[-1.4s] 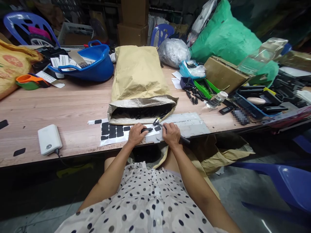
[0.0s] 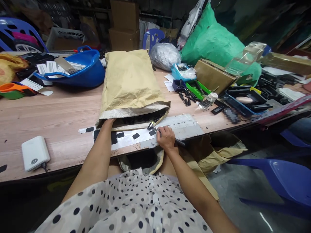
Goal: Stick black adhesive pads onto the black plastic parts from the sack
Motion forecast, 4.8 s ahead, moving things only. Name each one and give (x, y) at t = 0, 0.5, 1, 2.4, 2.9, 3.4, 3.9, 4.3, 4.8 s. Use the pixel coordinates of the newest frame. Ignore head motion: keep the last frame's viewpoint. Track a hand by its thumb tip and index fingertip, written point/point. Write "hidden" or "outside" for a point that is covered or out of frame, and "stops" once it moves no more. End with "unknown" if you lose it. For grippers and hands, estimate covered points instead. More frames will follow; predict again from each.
black-handled applicator tool: (168, 136) (169, 136) (168, 135) (165, 142) (162, 147) (170, 137) stops
slim black plastic part: hidden hidden (131, 130) (144, 135) (143, 136) (145, 135) (144, 135) hidden hidden
left hand: (118, 113)/(117, 111) (130, 118)/(128, 120) (130, 128)/(128, 128) (144, 136)/(145, 134) (145, 136)/(145, 135) (144, 137)/(145, 135) (144, 137)/(145, 136) (147, 162)/(148, 159) (127, 126)/(125, 124)
right hand: (158, 131)/(157, 129) (158, 131)/(158, 129) (158, 131)/(157, 129) (159, 138)/(155, 134) (155, 140)/(150, 136) (160, 131)/(158, 129) stops

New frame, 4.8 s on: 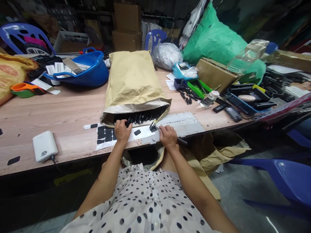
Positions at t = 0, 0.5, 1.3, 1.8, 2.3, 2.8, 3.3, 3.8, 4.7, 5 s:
black-handled applicator tool: (170, 135) (170, 134) (164, 139) (162, 145) (171, 135) (170, 135) (170, 135) (170, 135) (170, 136) (167, 135)
slim black plastic part: (128, 123) (144, 133) (145, 134) (144, 134) (147, 134) (146, 135) hidden hidden hidden hidden
left hand: (129, 123)/(127, 122) (141, 134)/(141, 133) (145, 136)/(145, 134) (145, 136)/(145, 134) (145, 138)/(145, 135) (145, 138)/(145, 136) (138, 163)/(139, 161) (133, 122)/(132, 121) (144, 134)/(144, 132) (144, 134)/(145, 132)
right hand: (160, 129)/(158, 127) (160, 130)/(158, 127) (159, 136)/(154, 132) (154, 138)/(150, 134) (162, 129)/(160, 128) stops

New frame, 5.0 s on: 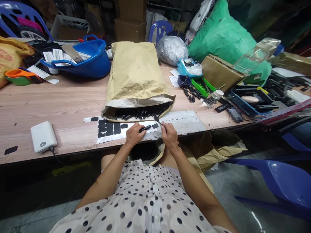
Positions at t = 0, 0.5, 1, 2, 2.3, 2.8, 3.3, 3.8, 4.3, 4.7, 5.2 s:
black-handled applicator tool: (168, 132) (166, 137) (166, 133) (171, 131) (171, 131) (170, 130) (170, 130) (169, 131) (164, 138) (162, 139) (171, 132)
slim black plastic part: (145, 129) (146, 129) (146, 129) (147, 145) hidden hidden hidden hidden hidden hidden hidden
left hand: (144, 130)/(145, 128) (145, 130)/(146, 129) (145, 131)/(146, 129) (146, 146)/(147, 145) (140, 144)/(141, 142) (116, 116)/(116, 116) (141, 130)/(143, 127) (143, 131)/(145, 128) (144, 131)/(145, 128) (144, 131)/(145, 128) (144, 128)/(145, 128)
right hand: (162, 126)/(159, 124) (159, 131)/(155, 128) (160, 127)/(156, 124) (161, 125)/(160, 123) (161, 125)/(160, 123) (160, 124)/(159, 123) (160, 124)/(159, 123) (160, 125)/(158, 123) (157, 131)/(153, 127) (154, 131)/(150, 128) (161, 125)/(160, 124)

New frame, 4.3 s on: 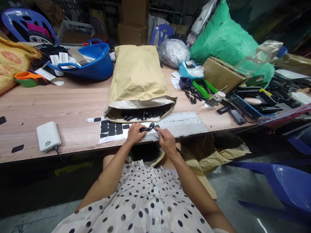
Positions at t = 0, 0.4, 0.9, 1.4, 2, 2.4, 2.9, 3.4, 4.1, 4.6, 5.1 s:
black-handled applicator tool: (165, 138) (164, 140) (172, 133) (173, 133) (171, 133) (172, 133) (171, 133) (171, 133) (165, 140) (173, 132) (173, 133)
slim black plastic part: hidden hidden hidden hidden hidden (130, 118) (144, 127) (146, 129) stops
left hand: (145, 131)/(147, 128) (146, 131)/(147, 129) (146, 129)/(147, 128) (144, 126)/(145, 132) (146, 151)/(147, 150) (130, 118)/(130, 117) (142, 128)/(141, 127) (145, 131)/(146, 129) (146, 131)/(147, 129) (145, 131)/(146, 129) (145, 129)/(146, 130)
right hand: (159, 131)/(155, 128) (155, 132)/(151, 129) (163, 126)/(161, 125) (163, 126)/(161, 125) (162, 126)/(161, 125) (162, 126)/(160, 124) (162, 126)/(161, 124) (163, 126)/(160, 124) (157, 132)/(153, 130) (163, 126)/(161, 124) (163, 126)/(162, 124)

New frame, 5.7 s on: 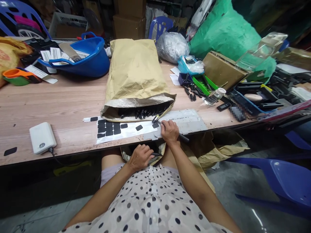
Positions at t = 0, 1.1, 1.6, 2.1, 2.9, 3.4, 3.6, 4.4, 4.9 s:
black-handled applicator tool: (172, 131) (171, 130) (170, 130) (166, 133) (165, 135) (172, 130) stops
slim black plastic part: hidden (123, 116) (146, 127) (146, 127) (147, 128) (146, 128) (146, 127) hidden hidden
left hand: (152, 153)/(152, 153) (124, 117)/(123, 117) (145, 129)/(145, 127) (145, 129)/(146, 127) (145, 130)/(146, 127) (145, 129)/(146, 128) (145, 128)/(145, 128) (147, 153)/(149, 155) (137, 100)/(139, 98)
right hand: (162, 124)/(161, 122) (161, 124)/(160, 122) (161, 124)/(160, 122) (160, 127)/(156, 125) (158, 128)/(155, 126) (162, 124)/(161, 122) stops

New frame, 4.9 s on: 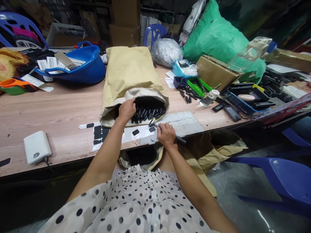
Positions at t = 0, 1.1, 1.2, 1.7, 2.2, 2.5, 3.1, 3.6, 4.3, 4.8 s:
black-handled applicator tool: (168, 133) (168, 134) (168, 134) (169, 134) (163, 141) (162, 143) (167, 136) (170, 134) stops
left hand: (134, 105)/(135, 102) (138, 107)/(135, 110) (137, 108)/(134, 110) (144, 135)/(143, 132) (143, 134)/(144, 132) (144, 133)/(145, 132) (144, 135)/(144, 128) (144, 135)/(145, 133) (142, 161)/(144, 159) (122, 117)/(122, 116)
right hand: (158, 127)/(157, 126) (158, 128)/(157, 126) (158, 128)/(158, 126) (159, 127)/(158, 126) (156, 134)/(153, 132) (155, 135)/(152, 133) (159, 130)/(156, 128) stops

